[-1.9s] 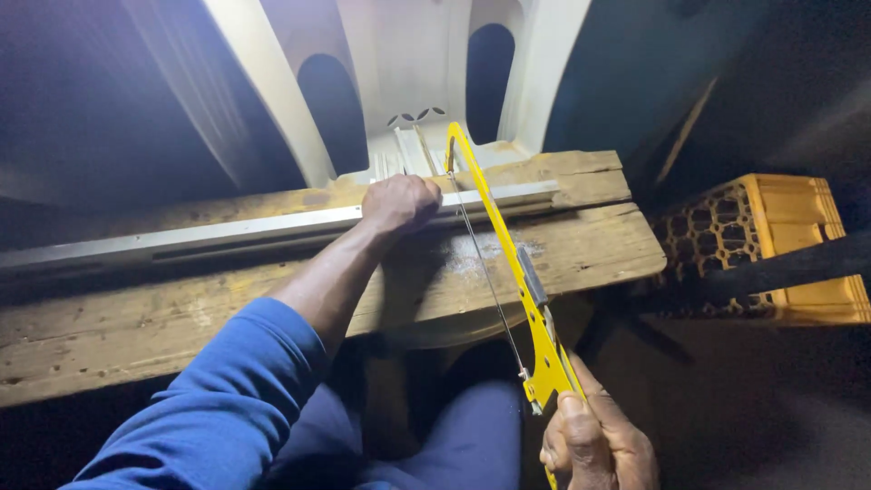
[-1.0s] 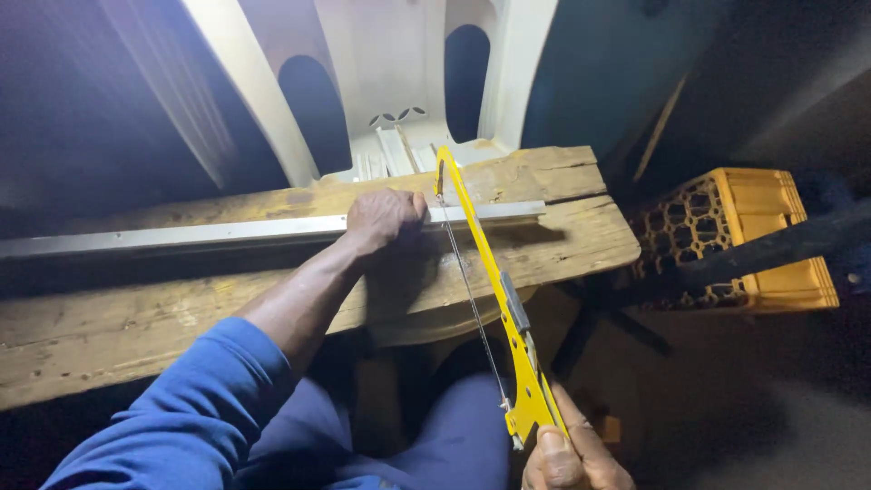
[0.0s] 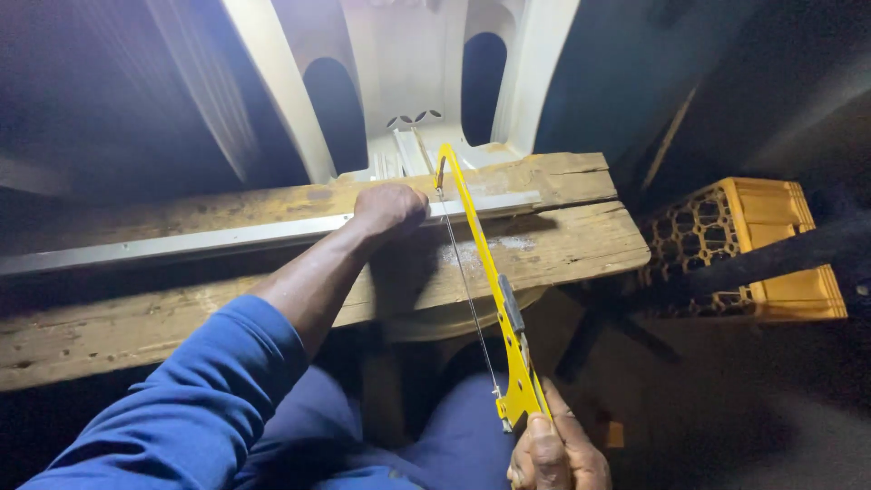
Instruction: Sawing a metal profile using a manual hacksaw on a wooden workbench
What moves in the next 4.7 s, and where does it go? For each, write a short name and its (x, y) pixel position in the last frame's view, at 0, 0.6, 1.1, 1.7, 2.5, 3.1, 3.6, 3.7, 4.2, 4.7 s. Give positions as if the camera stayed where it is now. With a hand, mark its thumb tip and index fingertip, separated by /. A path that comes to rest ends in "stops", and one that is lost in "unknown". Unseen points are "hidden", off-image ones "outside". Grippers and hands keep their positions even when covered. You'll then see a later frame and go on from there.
yellow hacksaw: (498, 293) (503, 301) (499, 291) (495, 278) (479, 249) (478, 237) (477, 247) (482, 241) (468, 248) (444, 284)
long aluminium profile: (269, 233) (263, 248) (254, 246) (266, 251) (269, 239) (267, 243) (259, 251) (257, 248) (256, 251) (247, 239)
left hand: (412, 213)/(409, 222) (418, 205)/(409, 221) (420, 213)/(418, 227) (420, 206)/(413, 221) (416, 202)/(412, 218) (420, 201)/(411, 218) (438, 233)/(412, 224) (430, 234)/(411, 225) (406, 220)/(408, 222) (424, 239)/(407, 232)
right hand: (539, 432)/(533, 381) (556, 413)/(543, 371) unknown

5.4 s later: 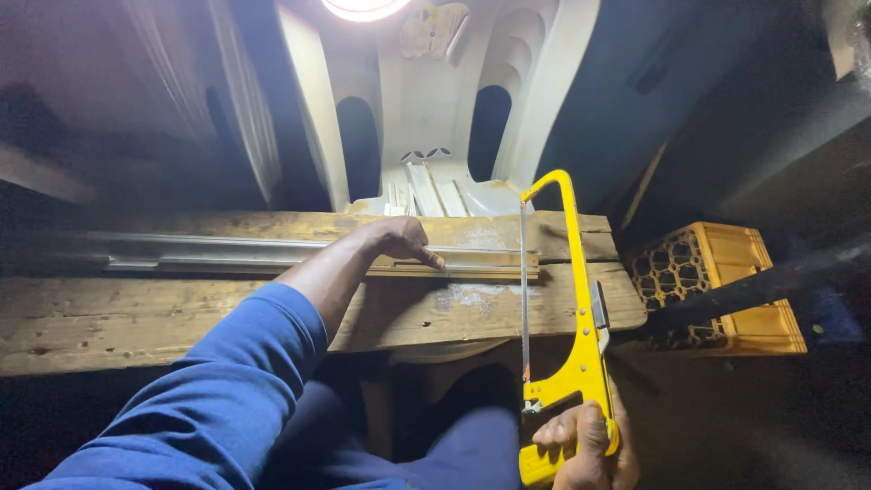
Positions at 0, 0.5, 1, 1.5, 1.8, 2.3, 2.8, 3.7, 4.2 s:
yellow hacksaw: (578, 313) (569, 318) (556, 317) (555, 313) (581, 315) (624, 303) (619, 272) (451, 208) (460, 212)
long aluminium profile: (272, 255) (267, 256) (268, 256) (271, 253) (268, 255) (295, 258) (274, 257) (262, 285) (298, 300)
left hand: (446, 266)/(407, 252) (446, 258)/(412, 260) (443, 255)/(425, 259) (440, 253)/(426, 258) (433, 258)/(423, 261) (437, 258)/(423, 258) (436, 264)/(428, 252) (410, 277)/(416, 271) (458, 315)/(449, 300)
right hand: (597, 409)/(602, 376) (596, 407)/(599, 373) (589, 407)/(589, 375) (587, 409)/(587, 375) (620, 408)/(605, 383) (664, 374)/(641, 393) (716, 348)/(686, 385) (521, 201)/(529, 202) (537, 309)/(557, 290)

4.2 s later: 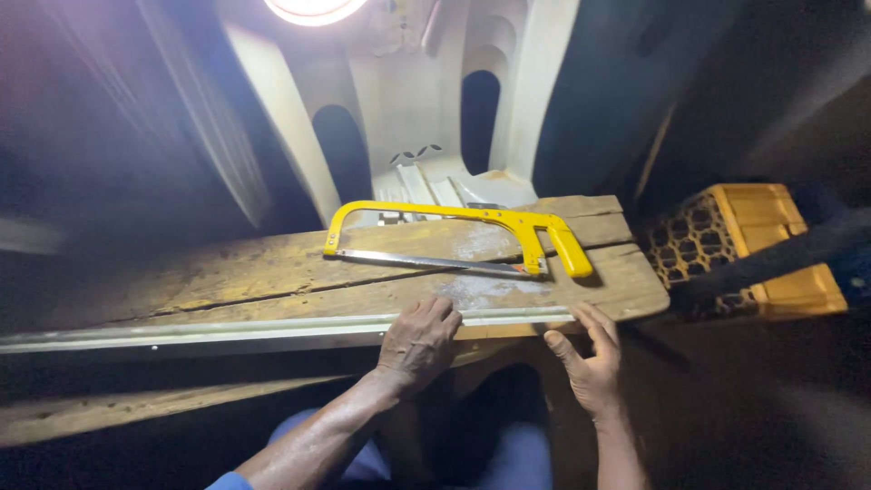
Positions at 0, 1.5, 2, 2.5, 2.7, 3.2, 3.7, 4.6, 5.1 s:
long aluminium profile: (288, 333) (318, 321) (334, 295) (352, 293) (336, 295) (336, 299) (333, 301) (339, 290) (349, 285)
left hand: (461, 340)/(451, 325) (476, 328)/(483, 316) (499, 321)/(490, 307) (509, 329)/(488, 297) (495, 292)/(473, 290) (489, 288)/(470, 287) (491, 292)/(473, 291) (478, 335)/(459, 294) (464, 293)/(440, 286)
right hand: (549, 332)/(572, 309) (611, 326)/(619, 335) (620, 322)/(630, 325) (618, 339)/(625, 325) (603, 354)/(619, 327) (617, 323)/(630, 333) (629, 321)/(637, 331) (603, 327)/(601, 326) (611, 321)/(608, 323)

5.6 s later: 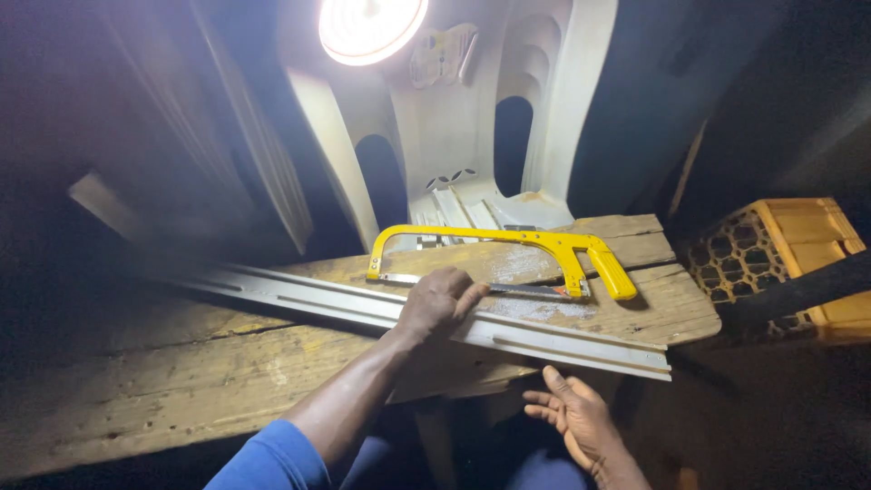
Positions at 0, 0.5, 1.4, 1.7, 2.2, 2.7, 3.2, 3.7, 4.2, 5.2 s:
long aluminium profile: (374, 309) (392, 319) (388, 320) (392, 318) (393, 319) (396, 318) (417, 324) (381, 306) (374, 323) (349, 312)
short aluminium offcut: (453, 211) (453, 211) (470, 217) (487, 216) (489, 219) (494, 220) hidden hidden hidden hidden
left hand: (484, 287)/(460, 295) (449, 196)/(448, 195) (472, 212)/(458, 218) (474, 214)/(457, 219) (471, 208)/(468, 214) (494, 213)/(479, 225) (528, 214)/(500, 229) (518, 283)/(503, 293) (513, 334)/(496, 331) (510, 321)/(489, 328)
right hand: (546, 376)/(550, 385) (547, 370)/(547, 369) (540, 377)/(562, 408) (542, 375)/(564, 407) (545, 375)/(559, 405) (543, 371)/(566, 403) (537, 369)/(542, 375) (537, 362)/(530, 361) (617, 401)/(613, 397) (636, 357)/(653, 368)

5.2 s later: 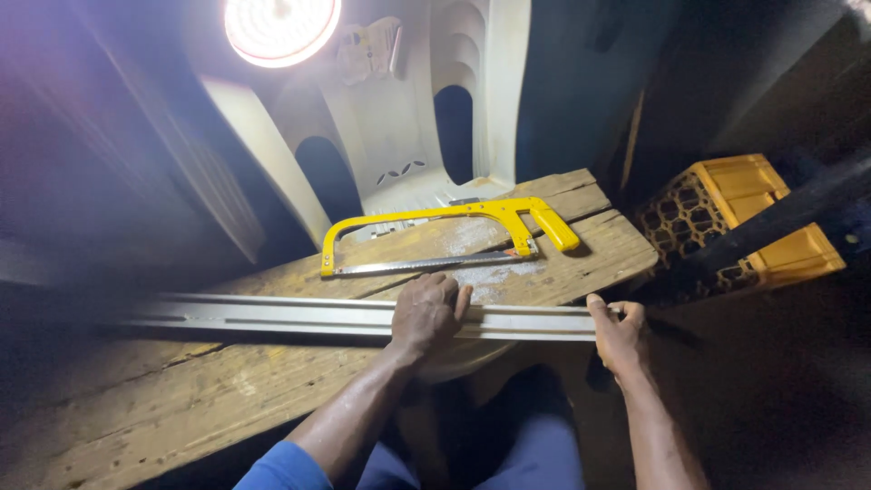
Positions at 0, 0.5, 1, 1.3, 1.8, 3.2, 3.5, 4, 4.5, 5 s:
long aluminium profile: (313, 317) (309, 324) (301, 332) (302, 330) (308, 328) (312, 328) stops
left hand: (470, 294)/(452, 304) (384, 282)/(368, 299) (384, 288)/(369, 301) (386, 290)/(369, 302) (378, 285)/(369, 299) stops
right hand: (593, 306)/(611, 314) (599, 319)/(607, 326) (606, 329)/(604, 333) (599, 333)/(597, 339) (604, 335)/(600, 347) (602, 335)/(603, 343) (610, 332)/(614, 346) (605, 333)/(606, 344) (601, 334)/(602, 344) (609, 332)/(628, 348)

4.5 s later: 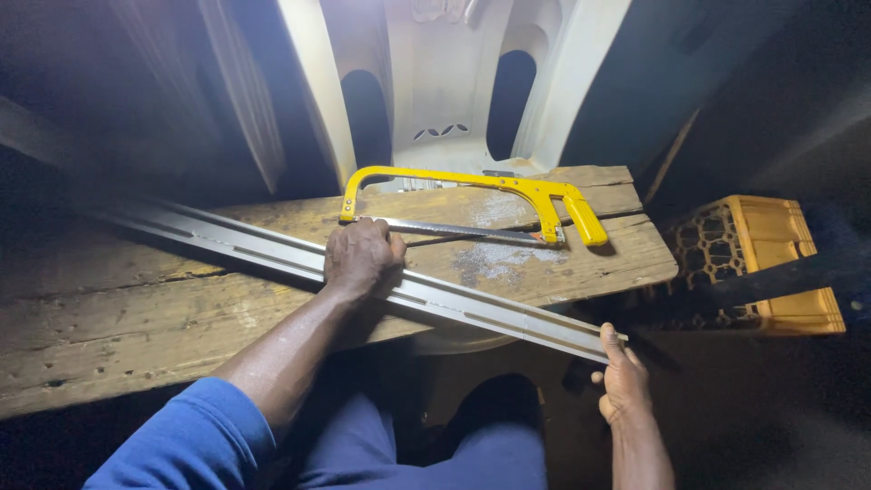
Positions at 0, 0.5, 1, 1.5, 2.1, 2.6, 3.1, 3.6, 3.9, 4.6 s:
right hand: (605, 326)/(601, 335) (614, 325)/(625, 344) (605, 327)/(598, 334) (615, 323)/(619, 339) (609, 327)/(604, 335) stops

